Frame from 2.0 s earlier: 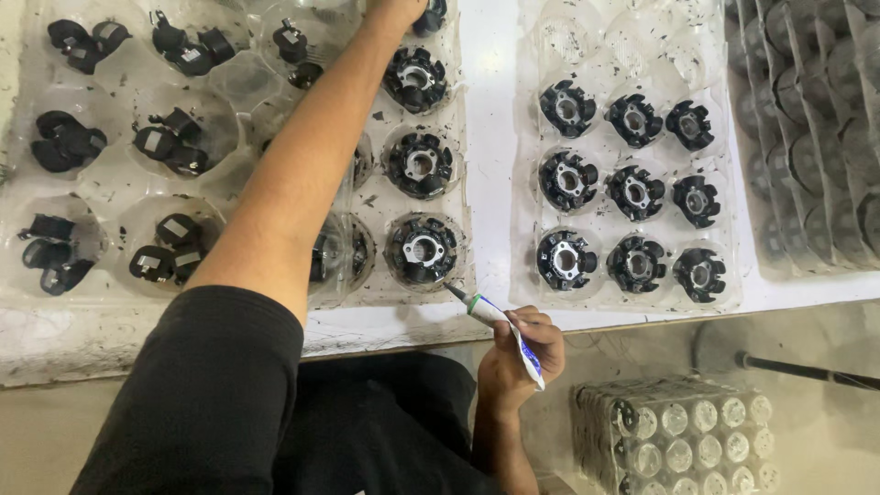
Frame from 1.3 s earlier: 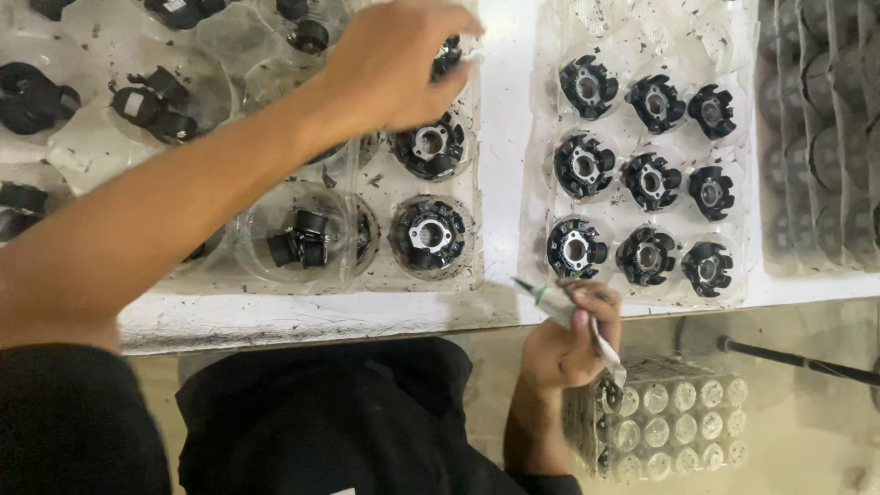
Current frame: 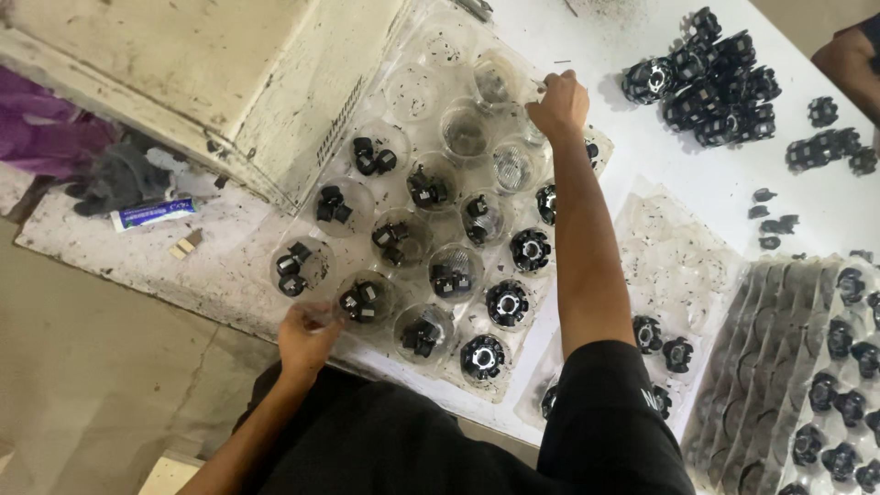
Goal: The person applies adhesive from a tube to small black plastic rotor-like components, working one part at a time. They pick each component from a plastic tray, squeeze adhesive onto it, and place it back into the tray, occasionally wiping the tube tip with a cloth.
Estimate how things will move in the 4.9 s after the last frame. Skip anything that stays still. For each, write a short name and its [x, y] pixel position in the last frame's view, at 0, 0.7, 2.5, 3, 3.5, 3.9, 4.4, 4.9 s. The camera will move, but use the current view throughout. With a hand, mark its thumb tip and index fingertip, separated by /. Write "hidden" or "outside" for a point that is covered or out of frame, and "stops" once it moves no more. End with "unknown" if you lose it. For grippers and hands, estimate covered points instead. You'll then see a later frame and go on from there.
white and blue adhesive tube: hidden [580, 103] hidden hidden hidden outside outside [249, 357]
clear tray of small black coils: [419, 199] [410, 217] outside outside outside outside outside outside
left hand: [340, 319]/[325, 308] [276, 320]/[255, 300] outside outside outside outside outside outside
right hand: [523, 102]/[541, 79] [554, 134]/[584, 118] unknown

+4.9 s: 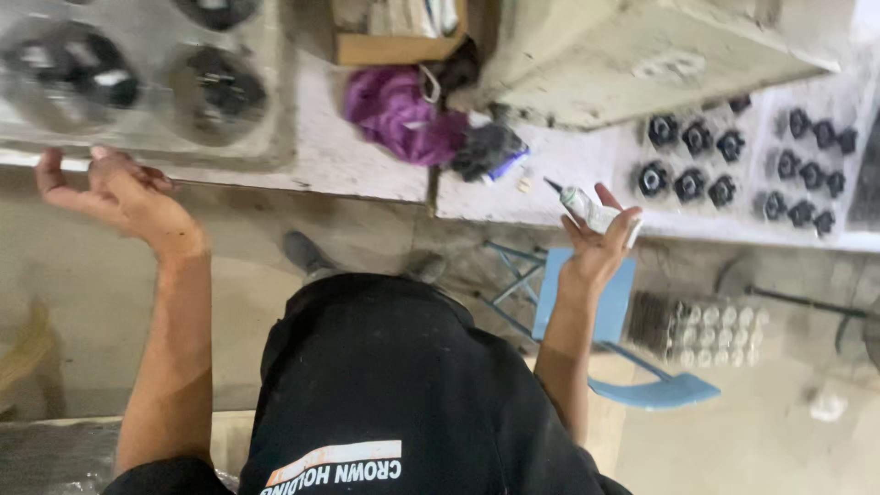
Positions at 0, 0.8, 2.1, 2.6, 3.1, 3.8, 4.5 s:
white and blue adhesive tube: [594, 213] [643, 210] [777, 150] [775, 202] [759, 205] [755, 223] [762, 229]
black rotor part with metal hub: hidden hidden hidden hidden [704, 62] [753, 173] [777, 185]
left hand: [127, 156]/[78, 150] [573, 194]/[579, 177] unknown
right hand: [630, 211]/[602, 189] [690, 221]/[648, 192] [770, 144]/[784, 145] [781, 201]/[789, 204] [759, 207]/[766, 208] [748, 218]/[767, 226] [758, 222]/[773, 233]

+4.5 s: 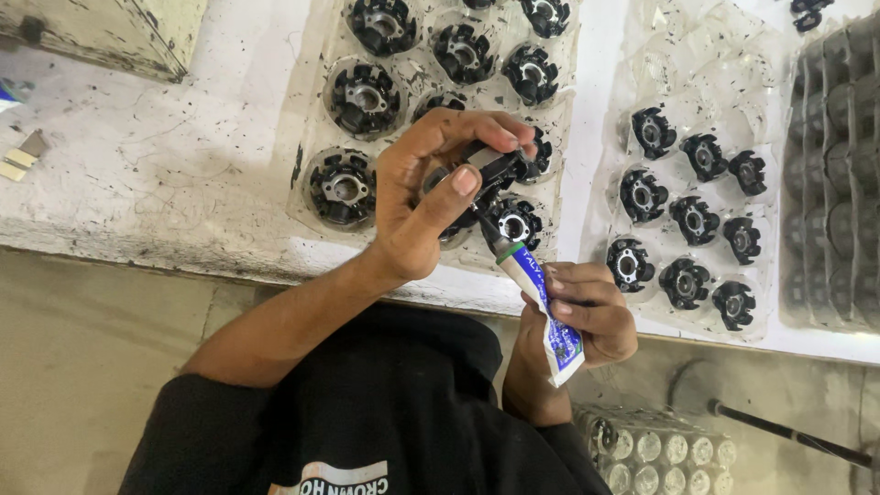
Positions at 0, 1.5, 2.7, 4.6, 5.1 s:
white and blue adhesive tube: [538, 296] [548, 153] [531, 209] [562, 215] [571, 192]
black rotor part with metal hub: [477, 176] [442, 78] [457, 118] hidden hidden
left hand: [471, 176]/[500, 155] [405, 44]/[440, 48] [416, 83]/[460, 84] unknown
right hand: [526, 280]/[562, 306] [546, 155]/[561, 143] [510, 180]/[534, 214] [541, 199]/[565, 216] [550, 178]/[571, 189]

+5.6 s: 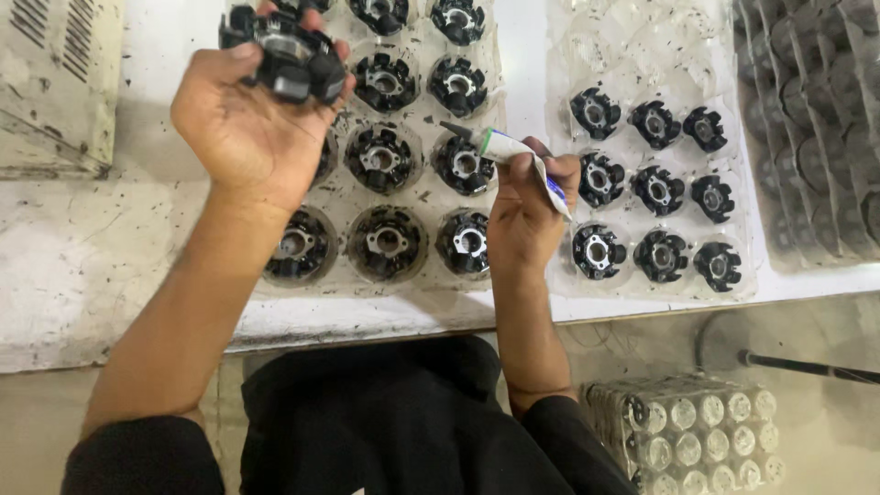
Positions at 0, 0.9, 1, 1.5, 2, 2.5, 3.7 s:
white and blue adhesive tube: [525, 161] [506, 281] [506, 282] [505, 291] [518, 279] [555, 260] [493, 285]
black rotor part with metal hub: [285, 52] [396, 185] [399, 192] [404, 191] [395, 192] [405, 186] [409, 194]
left hand: [262, 59]/[279, 7] [390, 195]/[419, 149] [395, 200]/[423, 155] [397, 191]/[422, 153] [339, 178]/[387, 140] [342, 165]/[399, 129] [362, 159]/[416, 156]
right hand: [526, 168]/[553, 166] [499, 268]/[538, 297] [504, 267]/[539, 296] [503, 269]/[538, 305] [505, 260]/[547, 293] [565, 255]/[591, 269] [481, 278]/[513, 298]

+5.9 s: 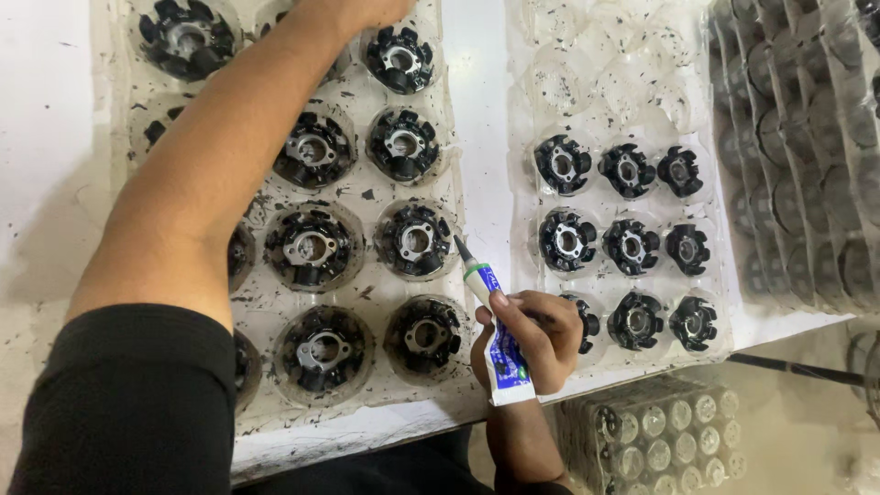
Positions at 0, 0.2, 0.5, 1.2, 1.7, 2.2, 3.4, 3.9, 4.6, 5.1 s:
white and blue adhesive tube: [499, 327] [500, 317] [528, 309] [477, 463] [464, 453] [486, 446] [479, 455] [476, 455] [534, 445] [553, 337]
black rotor part with metal hub: hidden hidden [325, 135] [347, 362] [352, 363] [353, 352] [318, 428] [307, 407] [326, 269] [341, 158]
right hand: [481, 292]/[497, 300] [482, 282]/[498, 289] [515, 294]/[538, 303] [460, 445]/[510, 473] [447, 433]/[487, 476] [463, 425]/[507, 451] [470, 437]/[509, 467] [463, 431]/[506, 463] [543, 439]/[575, 465] [549, 319]/[579, 343]

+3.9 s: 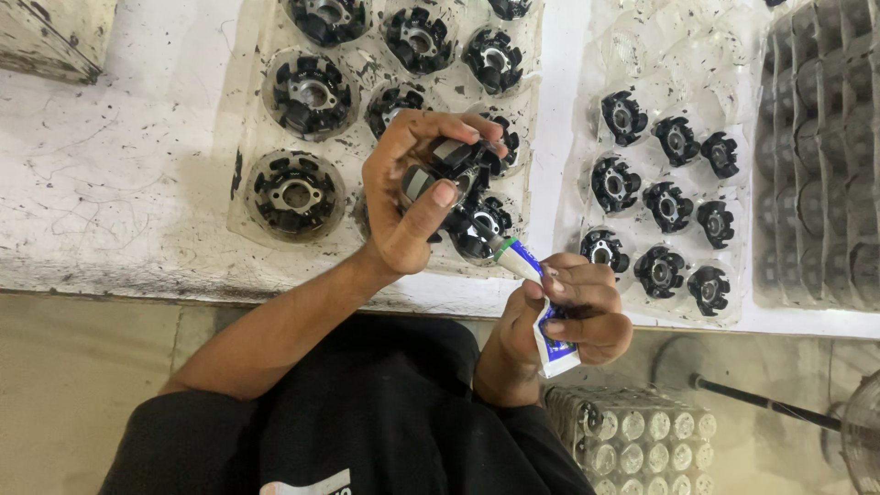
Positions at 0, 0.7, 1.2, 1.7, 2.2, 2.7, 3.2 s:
white and blue adhesive tube: [539, 298] [587, 305] [602, 248] [613, 192] [420, 154] [339, 159] [473, 20]
black rotor part with metal hub: [447, 179] [429, 136] [456, 51] outside outside stops
left hand: [452, 186]/[466, 144] [404, 84]/[438, 88] unknown
right hand: [534, 274]/[562, 311] [599, 295]/[619, 327] [601, 233]/[626, 256] [612, 181]/[637, 179] [433, 156]/[444, 157] [354, 191]/[354, 167] [456, 36]/[449, 28]

